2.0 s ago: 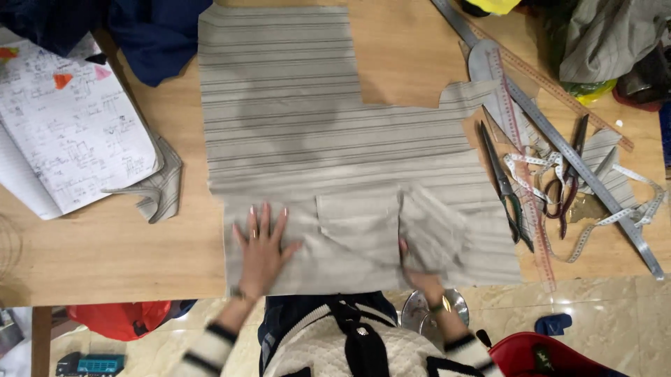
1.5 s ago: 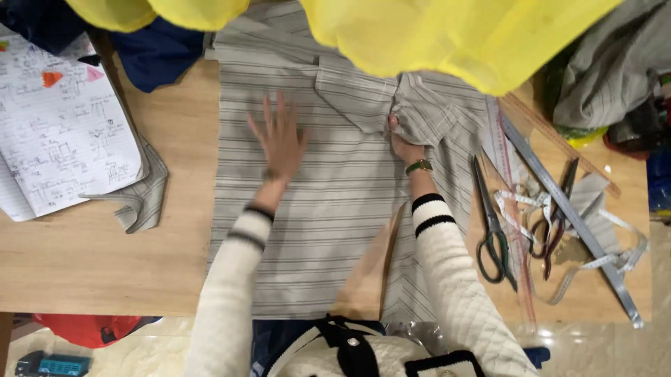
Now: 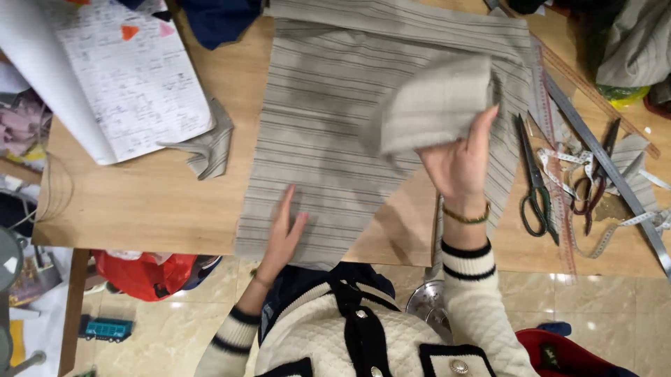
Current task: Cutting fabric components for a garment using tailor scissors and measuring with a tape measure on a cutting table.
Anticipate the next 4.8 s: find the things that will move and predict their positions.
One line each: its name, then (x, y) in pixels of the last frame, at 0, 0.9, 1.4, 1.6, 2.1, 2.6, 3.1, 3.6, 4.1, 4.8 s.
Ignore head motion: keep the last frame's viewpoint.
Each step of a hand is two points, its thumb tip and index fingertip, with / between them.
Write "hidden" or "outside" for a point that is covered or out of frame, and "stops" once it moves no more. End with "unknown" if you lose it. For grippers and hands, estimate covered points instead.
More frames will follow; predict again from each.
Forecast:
small chalk-marked striped fabric piece: (435, 107) (354, 150) (370, 152) (387, 150) (378, 155) (346, 181) (346, 194) (441, 193) (522, 223) (577, 179)
large grey striped fabric: (351, 131) (384, 99) (396, 107) (389, 105) (394, 110) (387, 123) (387, 123) (387, 123) (399, 130) (492, 48)
left hand: (301, 213)/(293, 186) (280, 177)/(276, 172) (304, 185)/(296, 166) (341, 185)/(335, 159) (337, 202)/(327, 169) (305, 241)/(308, 220) (263, 235)/(273, 229) (374, 248)/(368, 223) (334, 150)/(324, 121) (395, 224)/(407, 201)
right hand: (503, 104)/(454, 70) (434, 178)/(442, 182) (469, 208)/(494, 203) (491, 224)/(501, 229) (538, 222)/(571, 218) (390, 221)/(403, 218) (392, 248)/(399, 250) (366, 220)/(360, 210) (446, 263)/(454, 256) (504, 222)/(506, 223)

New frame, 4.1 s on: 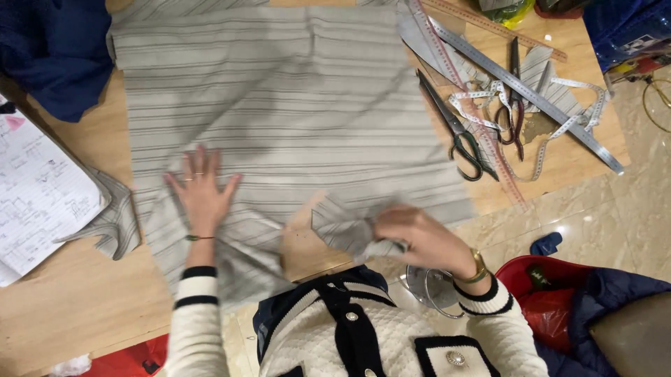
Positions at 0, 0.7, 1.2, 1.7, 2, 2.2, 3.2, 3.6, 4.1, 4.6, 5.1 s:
small chalk-marked striped fabric piece: (356, 230) (372, 179) (377, 140) (333, 124) (326, 112) (313, 101) stops
large grey striped fabric: (288, 136) (245, 62) (245, 62) (245, 62) (245, 62) (245, 62) (267, 110) (272, 164) (259, 183) (251, 165) (260, 155)
left hand: (242, 175)/(221, 151) (325, 228)/(326, 202) (287, 135)/(288, 139) (256, 127)/(256, 118) (238, 120)/(220, 101) (228, 106)/(206, 92) (192, 124)/(184, 110) (188, 91)/(178, 73) (193, 108)/(179, 87) (195, 98)/(166, 77) (163, 182)/(140, 160)
right hand: (370, 256)/(377, 245) (404, 199)/(409, 198) (410, 115)/(414, 119) (397, 117)/(407, 114) (406, 113)/(414, 98) (386, 129)/(394, 108) (388, 90)/(391, 84) (377, 54)/(379, 42) (362, 99)/(368, 81) (341, 69)/(349, 50) (417, 165)/(425, 147)

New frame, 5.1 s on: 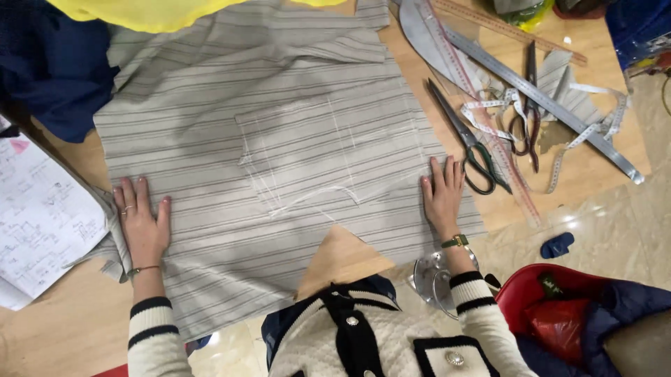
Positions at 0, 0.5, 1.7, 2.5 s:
small chalk-marked striped fabric piece: (330, 149) (330, 149) (351, 166) (336, 167)
large grey striped fabric: (262, 168) (263, 154) stops
left hand: (165, 198)/(142, 177) (250, 186)/(230, 180) (264, 171)/(253, 173) (260, 131)/(253, 136)
right hand: (424, 175)/(432, 156) (423, 169)/(433, 170) (432, 184)/(437, 188) (427, 186)/(431, 186)

